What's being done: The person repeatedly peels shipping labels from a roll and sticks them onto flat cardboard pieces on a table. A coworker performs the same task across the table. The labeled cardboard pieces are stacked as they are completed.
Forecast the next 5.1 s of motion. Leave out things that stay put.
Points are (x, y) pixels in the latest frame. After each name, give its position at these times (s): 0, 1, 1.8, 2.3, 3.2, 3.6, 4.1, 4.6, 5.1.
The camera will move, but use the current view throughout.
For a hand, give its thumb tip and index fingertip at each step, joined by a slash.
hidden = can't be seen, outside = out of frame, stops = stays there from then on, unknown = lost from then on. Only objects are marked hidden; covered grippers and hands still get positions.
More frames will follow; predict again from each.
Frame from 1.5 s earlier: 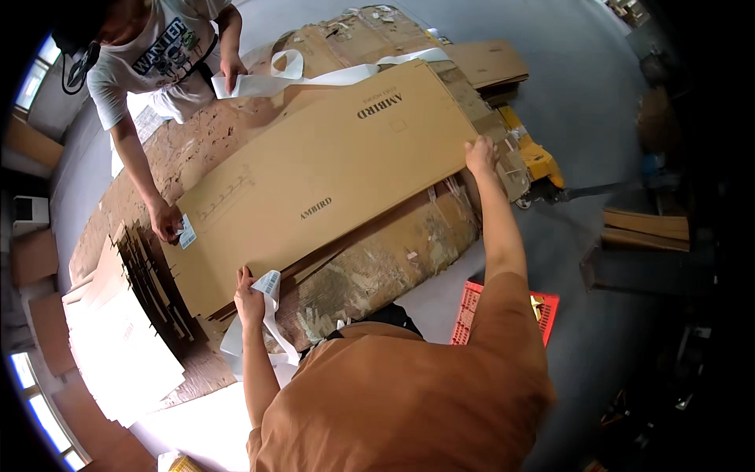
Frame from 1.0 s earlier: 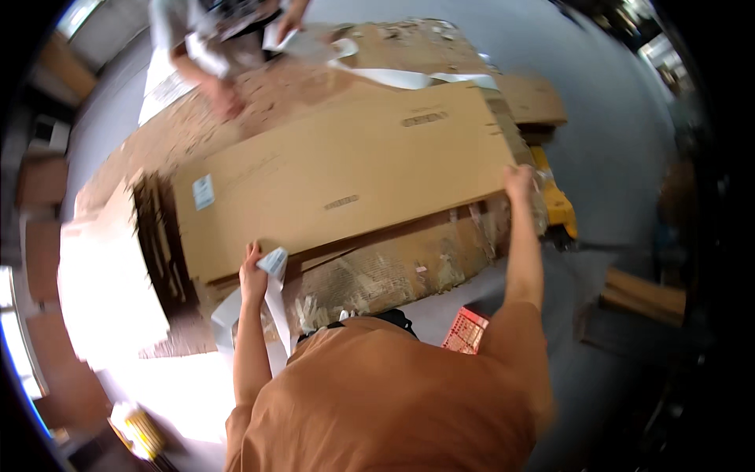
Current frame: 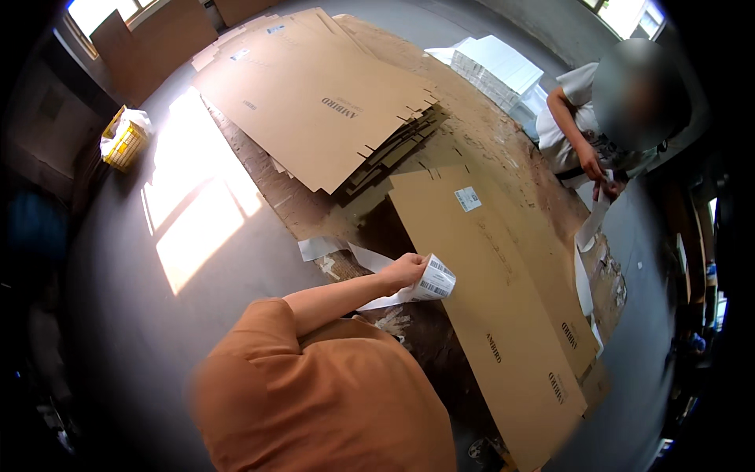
white barcode label strip: (413, 290) (245, 220) (380, 229) (379, 233) (376, 251) (366, 232) (295, 145) (229, 162) (246, 159)
flat AMBIRD cardboard sheet: (495, 307) (317, 93) (308, 108) stops
flat AMBIRD cardboard sheet: (557, 307) (557, 307) (557, 307) (557, 307) (557, 307) (511, 260) (501, 195) (406, 125) (351, 84)
small barcode label: hidden hidden (416, 199) (451, 200) (459, 191) (466, 185) (409, 48) (277, 61) hidden
left hand: (436, 261)/(439, 276) (232, 184)/(236, 170) (423, 213)/(428, 179) (416, 213)/(419, 212) (410, 227)/(411, 225) (388, 196)/(392, 186) (295, 60)/(305, 59) (207, 85)/(210, 85) (250, 121)/(251, 101)
right hand: (535, 454)/(533, 453) (348, 167)/(350, 173) (426, 216)/(433, 202) (463, 210)/(463, 211) (469, 197)/(482, 201) (508, 290)/(519, 292) (533, 375)/(532, 390) (520, 256)/(524, 273) (471, 165)/(475, 167)

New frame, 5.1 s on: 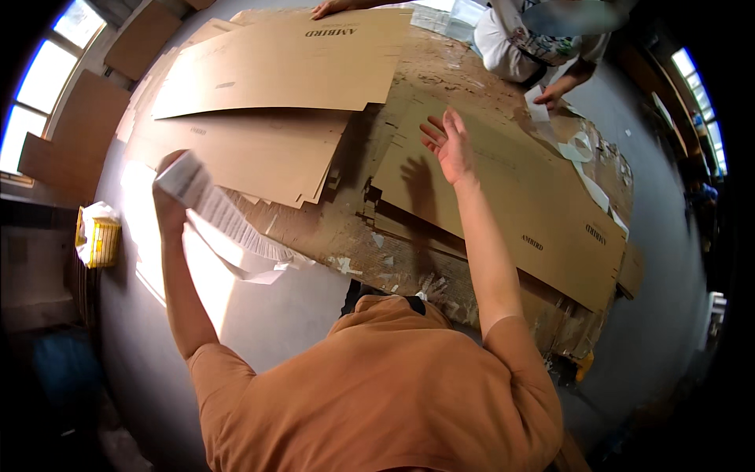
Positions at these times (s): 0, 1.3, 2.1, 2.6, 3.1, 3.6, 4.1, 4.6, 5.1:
white barcode label strip: (218, 215) (374, 198) (380, 210) (391, 230) (403, 253) (415, 259) (437, 230) (256, 262) (230, 275)
flat AMBIRD cardboard sheet: (507, 195) (507, 195) (507, 195) (507, 195) (528, 220) (517, 212) (493, 185) (289, 78) (269, 95)
small barcode label: hidden (442, 138) (432, 139) (432, 139) (432, 139) (440, 139) (432, 101) (299, 67) (222, 63)
left hand: (202, 176)/(192, 155) (374, 156)/(374, 148) (379, 179)/(386, 170) (401, 197)/(406, 196) (419, 214)/(422, 208) (430, 223)/(433, 223) (451, 192)/(449, 190) (224, 242)/(221, 220) (192, 250)/(190, 240)
right hand: (446, 115)/(447, 112) (453, 141)/(453, 143) (444, 141)/(446, 140) (511, 193)/(519, 193) (591, 298)/(599, 304) (621, 300)/(618, 307) (596, 336)/(593, 331) (434, 175)/(438, 156) (339, 148)/(346, 140)

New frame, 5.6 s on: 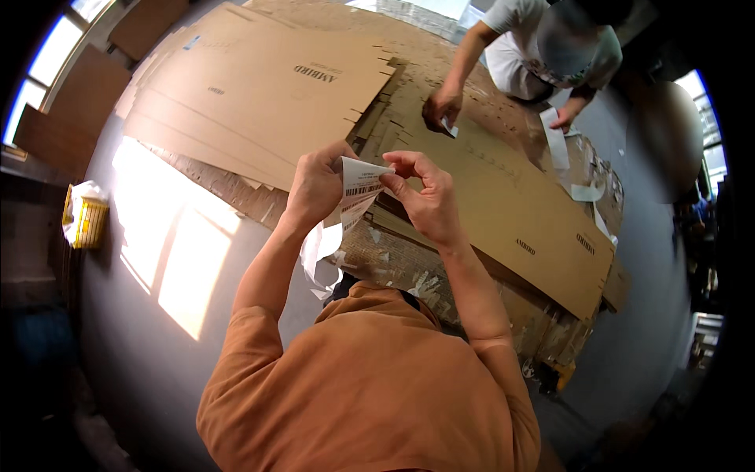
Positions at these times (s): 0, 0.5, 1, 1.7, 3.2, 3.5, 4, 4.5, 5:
white barcode label strip: (344, 215) (387, 228) (392, 224) (389, 226) (226, 139) (195, 173) (200, 183) (386, 201) (407, 217)
flat AMBIRD cardboard sheet: (507, 206) (507, 206) (507, 206) (507, 206) (430, 104) (356, 86) (333, 75) (276, 81) (276, 81)
small barcode label: (365, 179) (446, 187) (450, 161) (438, 148) outside (184, 30) (183, 42) (193, 59) (193, 59)
left hand: (355, 172)/(355, 166) (406, 191)/(399, 188) (413, 191)/(406, 190) (412, 194)/(402, 194) (193, 52)/(195, 51) (136, 78)/(138, 82) (125, 135)/(124, 117) (397, 175)/(399, 174) (431, 193)/(432, 187)
right hand: (387, 179)/(389, 159) (464, 187)/(464, 187) (462, 163)/(460, 167) (451, 148)/(451, 150) (552, 267)/(563, 270) (517, 222)/(527, 222) (447, 159)/(455, 156) (421, 195)/(425, 170) (444, 192)/(446, 187)

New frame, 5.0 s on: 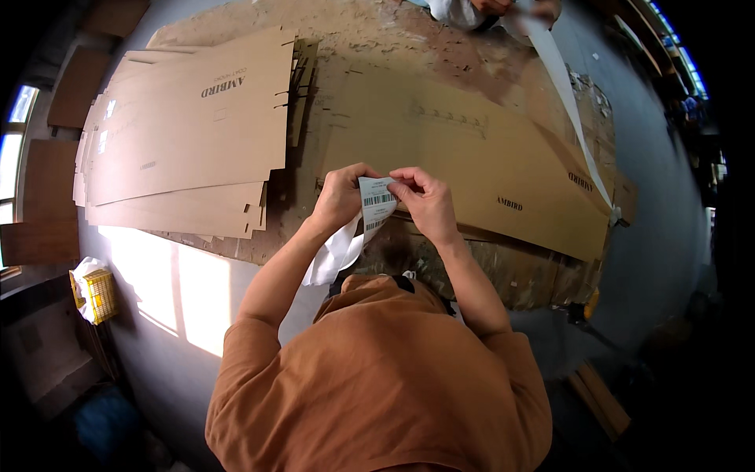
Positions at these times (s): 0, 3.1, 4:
white barcode label strip: (360, 227) (403, 239) (255, 301)
flat AMBIRD cardboard sheet: (478, 159) (460, 128) (199, 116)
small barcode label: (377, 191) (365, 73) hidden
left hand: (379, 189)/(379, 180) (414, 185)/(415, 175) (214, 283)/(206, 276)
right hand: (393, 186)/(394, 179) (599, 277)/(597, 280) (266, 168)/(272, 173)

